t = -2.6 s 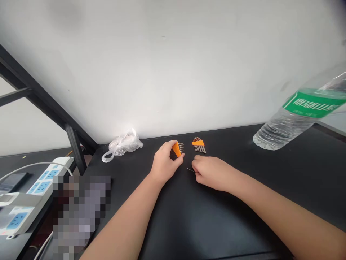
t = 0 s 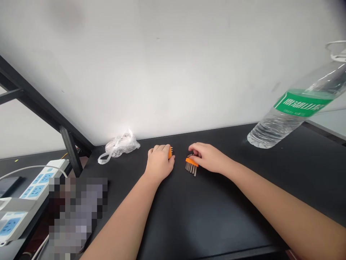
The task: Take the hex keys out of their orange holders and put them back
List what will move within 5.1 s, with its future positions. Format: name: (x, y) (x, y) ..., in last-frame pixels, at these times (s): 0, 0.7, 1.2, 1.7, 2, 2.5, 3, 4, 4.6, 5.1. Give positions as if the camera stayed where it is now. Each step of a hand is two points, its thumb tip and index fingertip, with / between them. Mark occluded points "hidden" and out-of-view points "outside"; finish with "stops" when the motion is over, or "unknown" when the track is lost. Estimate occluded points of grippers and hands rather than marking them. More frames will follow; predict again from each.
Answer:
orange hex key holder: (170, 152) (164, 145) stops
orange hex key holder: (192, 162) (185, 158) (179, 159) (180, 160) (179, 160) (179, 160) (177, 155) (185, 160) (175, 153) (173, 151)
largest silver hex key: (195, 170) (181, 165) (184, 162) (187, 162) (185, 161) (186, 160) (189, 162) hidden (188, 163) (188, 163)
left hand: (172, 156)/(173, 148) (188, 168)/(185, 156) (181, 164)/(179, 155) (183, 165)/(181, 158) (182, 165)/(180, 157) (182, 165)/(180, 157) (180, 160)/(179, 150) (186, 165)/(187, 156) (177, 158)/(174, 148) (177, 156)/(172, 146)
right hand: (193, 156)/(190, 154) (190, 156)/(185, 154) (188, 164)/(194, 168) (190, 159)/(193, 162) (192, 160)/(195, 163) (196, 159)/(195, 160) (198, 157)/(197, 161) (187, 155)/(186, 160) (193, 147)/(192, 151) (198, 151)/(193, 151)

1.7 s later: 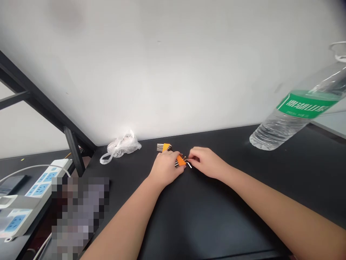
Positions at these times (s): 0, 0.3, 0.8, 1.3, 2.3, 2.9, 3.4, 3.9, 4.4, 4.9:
orange hex key holder: (181, 160) (179, 161) (180, 160) (178, 156) (185, 161) (176, 154) (174, 151) stops
left hand: (183, 166)/(182, 159) (182, 166)/(181, 158) (182, 166)/(181, 158) (181, 161)/(180, 150) (187, 166)/(188, 157) (178, 158)/(175, 149) stops
right hand: (191, 160)/(194, 163) (192, 161)/(196, 164) (197, 160)/(196, 161) (199, 158)/(198, 162) (188, 156)/(187, 161) (194, 148)/(193, 152) (199, 152)/(194, 152) (203, 152)/(199, 153) (201, 156)/(198, 159) (204, 157)/(204, 162)

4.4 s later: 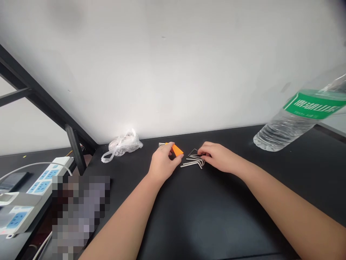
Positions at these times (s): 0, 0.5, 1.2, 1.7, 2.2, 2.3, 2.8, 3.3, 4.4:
largest silver hex key: (191, 164) (191, 164) (191, 164) (189, 166) (191, 161) (191, 161) (194, 165) (191, 152) (186, 162)
left hand: (181, 156)/(176, 145) (181, 156)/(177, 146) (181, 156)/(177, 145) (181, 156)/(177, 146) (181, 157)/(178, 146) (181, 157)/(178, 146) (180, 157)/(180, 143) (182, 156)/(181, 143) (179, 162)/(182, 148)
right hand: (204, 156)/(200, 158) (206, 156)/(207, 162) (199, 152)/(192, 151) (198, 162)/(197, 165) (200, 160)/(199, 158) (201, 160)/(200, 160) (204, 164)/(205, 165) (204, 152)/(200, 155) (198, 159)/(197, 161)

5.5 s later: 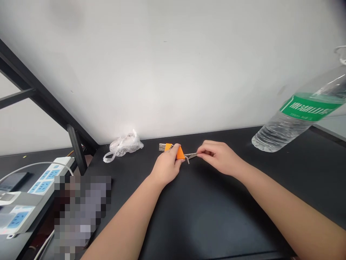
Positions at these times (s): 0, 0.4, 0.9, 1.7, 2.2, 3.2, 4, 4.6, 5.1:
left hand: (182, 160)/(182, 148) (187, 164)/(186, 152) (187, 162)/(188, 153) (184, 161)/(184, 148) (187, 164)/(187, 152) (188, 164)/(188, 153) (188, 164)/(187, 153) (189, 165)/(188, 155) (187, 162)/(185, 151)
right hand: (201, 154)/(200, 158) (201, 156)/(198, 161) (193, 162)/(193, 158) (204, 161)/(204, 162) (202, 155)/(196, 158) stops

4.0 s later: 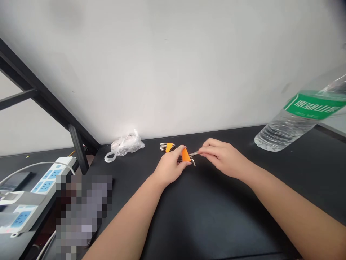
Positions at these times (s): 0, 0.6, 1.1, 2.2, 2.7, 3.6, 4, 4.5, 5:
orange hex key holder: (186, 155) (187, 157) (185, 155) (188, 158) (190, 161) (188, 158) (188, 160) (189, 159) (190, 162)
largest silver hex key: (193, 161) (193, 163) (192, 160) (195, 164) (196, 167) (194, 163) (194, 165) (195, 165) (197, 168)
small silver hex key: hidden hidden hidden hidden hidden (195, 154) (200, 160) (195, 155) (194, 157)
left hand: (190, 163)/(189, 152) (191, 164)/(190, 154) (189, 161)/(187, 150) (192, 166)/(190, 159) (194, 169)/(192, 160) (193, 167)/(189, 158) (193, 168)/(191, 157) (193, 168)/(191, 157) (195, 170)/(194, 157)
right hand: (205, 154)/(198, 157) (203, 154)/(198, 155) (203, 155)/(198, 156) (203, 156)/(203, 159) (200, 157)/(195, 161) (205, 155)/(200, 156) (209, 163)/(210, 164) (203, 157)/(204, 160) (201, 158)/(197, 163)

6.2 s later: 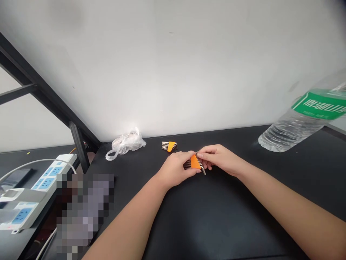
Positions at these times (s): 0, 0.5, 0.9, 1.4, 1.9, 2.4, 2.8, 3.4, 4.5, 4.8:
left hand: (200, 171)/(198, 163) (196, 168)/(193, 159) (197, 169)/(193, 160) (196, 169)/(193, 162) (196, 169)/(195, 157) (196, 169)/(193, 161) (197, 169)/(195, 159) (197, 170)/(195, 158) (201, 170)/(202, 156) (200, 169)/(200, 150)
right hand: (199, 155)/(197, 160) (206, 154)/(201, 155) (208, 155)/(207, 158) (210, 155)/(210, 160) (209, 157)/(209, 161) (208, 159)/(209, 161) (206, 157)/(206, 162) (206, 157)/(205, 162) (199, 155)/(200, 156) (198, 153)/(199, 161)

